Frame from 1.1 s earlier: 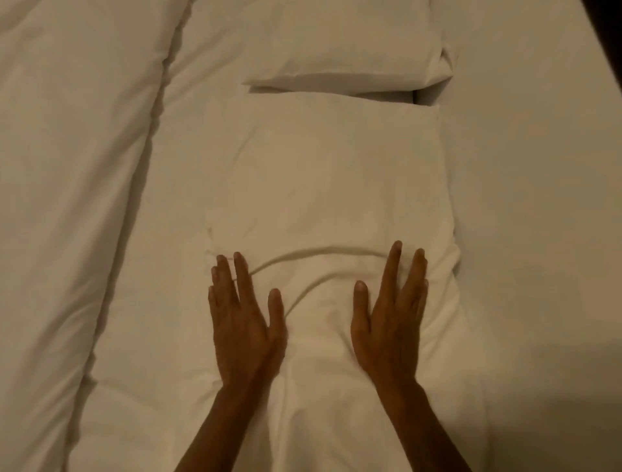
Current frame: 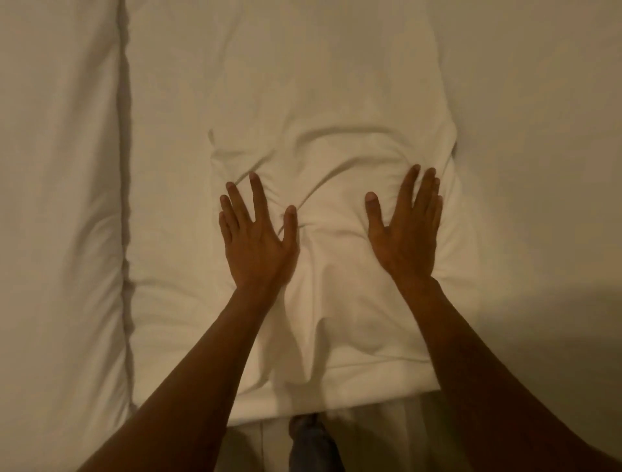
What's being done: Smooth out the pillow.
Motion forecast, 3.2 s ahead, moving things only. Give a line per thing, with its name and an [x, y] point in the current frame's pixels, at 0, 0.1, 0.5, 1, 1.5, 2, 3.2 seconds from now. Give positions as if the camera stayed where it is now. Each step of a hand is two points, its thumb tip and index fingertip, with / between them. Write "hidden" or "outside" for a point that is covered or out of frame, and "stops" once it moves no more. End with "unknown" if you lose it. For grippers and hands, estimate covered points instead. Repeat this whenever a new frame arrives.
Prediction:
white pillow in a loose pillowcase: [330, 175] [332, 178] [347, 184] [346, 187] [341, 182] [341, 176] [332, 143]
left hand: [290, 210]/[252, 178] [294, 220]/[255, 186] [317, 280]/[295, 231] [307, 297]/[306, 278] [323, 188]/[308, 152] [323, 122]/[303, 79] [303, 86]/[286, 47]
right hand: [372, 196]/[419, 168] [366, 206]/[415, 173] [394, 254]/[403, 230] [424, 266]/[426, 267] [363, 172]/[373, 139] [376, 118]/[396, 85] [348, 77]/[370, 48]

